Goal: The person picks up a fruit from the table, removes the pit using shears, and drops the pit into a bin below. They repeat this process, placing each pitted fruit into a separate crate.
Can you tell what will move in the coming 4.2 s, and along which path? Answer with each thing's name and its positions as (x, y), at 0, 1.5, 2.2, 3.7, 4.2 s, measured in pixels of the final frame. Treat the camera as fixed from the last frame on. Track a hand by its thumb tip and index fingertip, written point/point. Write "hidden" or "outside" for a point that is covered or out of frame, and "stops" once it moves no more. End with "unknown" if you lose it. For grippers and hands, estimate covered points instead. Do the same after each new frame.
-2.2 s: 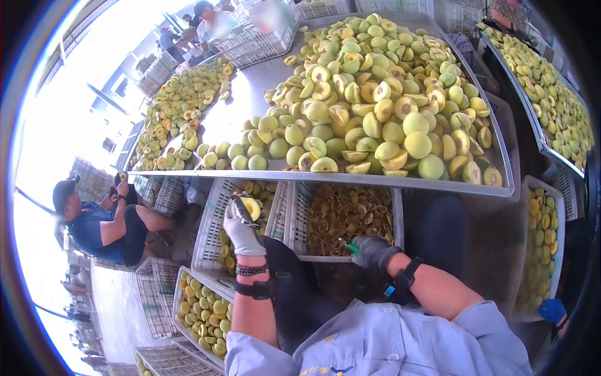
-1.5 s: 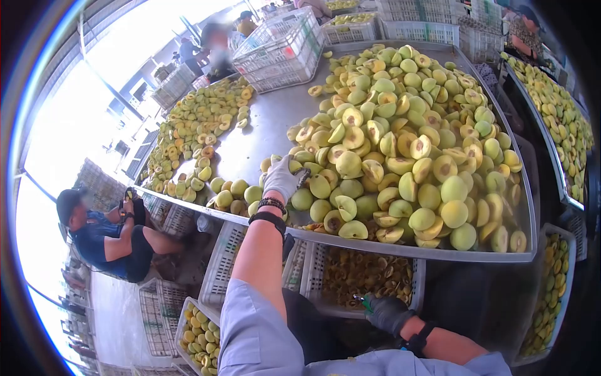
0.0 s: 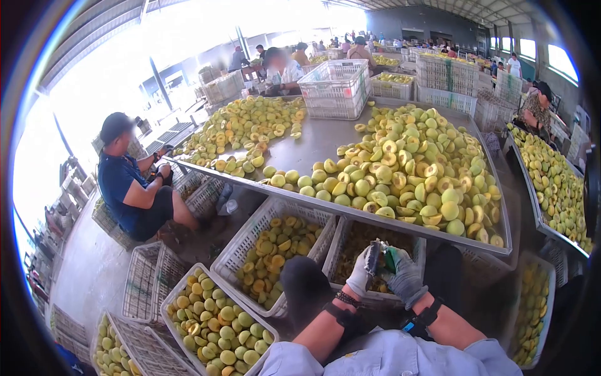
green-handled pitting tool: (389, 258) (378, 260) (383, 271) (397, 260) (386, 264)
yellow-green peach half: (381, 259) (370, 254) (374, 264) hidden hidden
left hand: (376, 250)/(382, 247) (358, 245)/(366, 243) (368, 255)/(374, 256) (316, 220)/(311, 218) (344, 189)/(338, 179)
right hand: (381, 271)/(386, 250) (384, 269)/(386, 262) (378, 280)/(379, 284) (390, 268)/(391, 266) (382, 272)/(382, 270)

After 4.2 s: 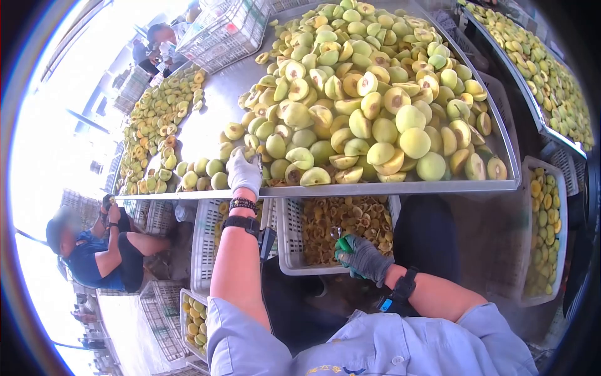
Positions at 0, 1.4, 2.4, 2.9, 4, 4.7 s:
green-handled pitting tool: (342, 243) (329, 263) (345, 277) (349, 249) (319, 207) (324, 253)
yellow-green peach half: (247, 153) (317, 257) (329, 256) (297, 241) hidden hidden
yellow-green peach half: hidden hidden hidden hidden (299, 205) (307, 249)
left hand: (255, 158)/(243, 149) (288, 256)/(309, 241) (311, 249)/(325, 242) (280, 233)/(281, 224) (294, 209)/(293, 197) (284, 251)/(293, 234)
right hand: (338, 256)/(340, 251) (343, 275)/(344, 264) (342, 296)/(339, 291) (353, 261)/(356, 251) (317, 224)/(318, 201) (341, 260)/(337, 250)

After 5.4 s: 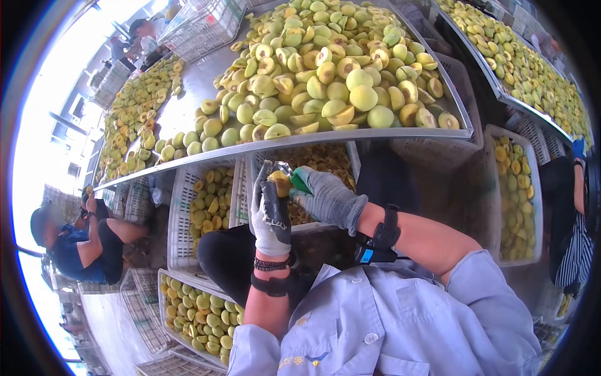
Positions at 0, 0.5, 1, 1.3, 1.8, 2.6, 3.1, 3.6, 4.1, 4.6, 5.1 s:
green-handled pitting tool: (297, 181) (292, 197) (292, 201) (296, 206) (305, 208) (319, 201) (310, 216) (305, 174) (294, 166) (288, 196) (301, 196)
yellow-green peach half: (279, 183) (276, 193) (282, 193) (285, 196) (295, 196) hidden hidden hidden hidden hidden hidden
yellow-green peach half: hidden hidden hidden hidden hidden hidden hidden (240, 118) (276, 182) (276, 197) (284, 195)
left hand: (281, 186)/(274, 175) (253, 187)/(271, 176) (265, 189)/(281, 179) (273, 189)/(287, 182) (276, 181)/(298, 182) (193, 175)/(183, 174) (231, 119)/(220, 102) (235, 114)/(232, 107) (256, 172)/(277, 162) (253, 190)/(273, 178) (263, 193)/(280, 179)
right hand: (297, 195)/(300, 182) (302, 206)/(303, 198) (301, 214)/(302, 203) (296, 218)/(293, 208) (304, 223)/(303, 222) (324, 207)/(323, 203) (315, 218)/(314, 214) (300, 192)/(298, 181) (286, 184)/(281, 173) (302, 208)/(301, 199) (302, 210)/(305, 197)

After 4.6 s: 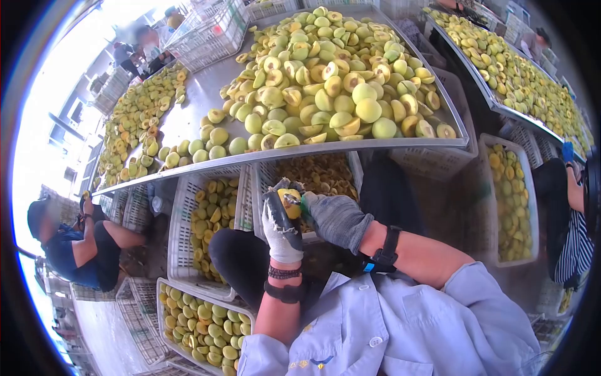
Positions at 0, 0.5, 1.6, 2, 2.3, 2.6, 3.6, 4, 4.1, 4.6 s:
green-handled pitting tool: (300, 202) (312, 202) (318, 215) (317, 206) (311, 200) (303, 201) (303, 214) (315, 203) (321, 216) (317, 224)
yellow-green peach half: (289, 202) (297, 200) (306, 217) (302, 208) (296, 201) (291, 204) (294, 204) (288, 213) (281, 214) hidden
left hand: (267, 195)/(286, 185) (277, 198)/(293, 185) (287, 205)/(302, 205) (291, 200)/(298, 192) (292, 195)/(294, 186) (271, 196)/(288, 188) (288, 199)/(290, 193) (271, 202)/(285, 202) (263, 204)/(272, 202) (235, 141)/(227, 133)
right hand: (314, 213)/(313, 204) (313, 215)/(316, 203) (328, 220)/(326, 214) (326, 214)/(324, 208) (324, 207)/(323, 201) (313, 206)/(311, 201) (305, 233)/(306, 234) (309, 221)/(313, 225) (317, 224)/(319, 220) (320, 225)/(314, 223)

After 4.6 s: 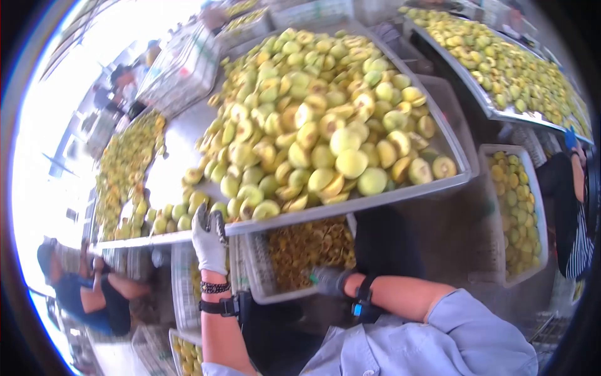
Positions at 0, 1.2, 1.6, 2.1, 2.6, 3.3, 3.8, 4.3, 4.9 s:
green-handled pitting tool: (313, 277) (280, 265) (280, 282) (286, 271) (283, 274) (286, 284) (286, 294) (316, 265) (306, 272)
yellow-green peach half: hidden (260, 264) (268, 278) (271, 271) (262, 276) (274, 273) (283, 271) hidden hidden
left hand: (212, 216)/(202, 206) (251, 267)/(251, 250) (247, 270)/(257, 263) (259, 270)/(261, 261) (256, 277)/(257, 262) (261, 272)/(262, 263) (263, 266)/(277, 262) (198, 271)/(195, 268) (224, 167)/(218, 162)
right hand: (316, 279)/(310, 275) (286, 278)/(288, 263) (291, 293)/(288, 281) (288, 287)/(287, 275) (285, 281)/(287, 270) (295, 292)/(290, 284) (285, 303)/(286, 307) (323, 269)/(323, 264) (315, 275)/(315, 272)

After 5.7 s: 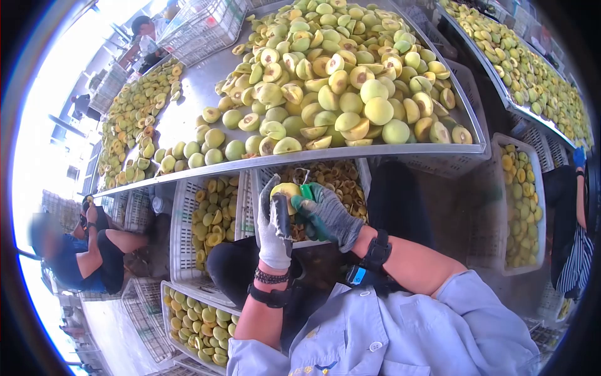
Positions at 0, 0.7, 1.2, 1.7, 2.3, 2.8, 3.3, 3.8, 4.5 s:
green-handled pitting tool: (306, 192) (306, 194) (299, 197) (295, 204) (296, 205) (294, 214) (303, 202) (295, 195) (320, 194)
yellow-green peach half: (285, 196) (280, 202) (269, 191) (279, 201) (280, 202) (281, 202) (283, 203) (295, 208) (294, 209)
left hand: (281, 199)/(277, 182) (280, 208)/(270, 184) (280, 202)/(267, 190) (275, 202)/(271, 189) (260, 202)/(271, 191) (264, 204)/(271, 195) (262, 197)/(276, 189) (276, 196)/(289, 188) (273, 198)/(289, 199)
right hand: (297, 202)/(298, 197) (298, 212)/(295, 189) (299, 207)/(301, 194) (305, 212)/(305, 204) (307, 210)/(305, 203) (303, 217)/(303, 212) (311, 212)/(314, 202) (293, 211)/(295, 194) (312, 207)/(315, 194)

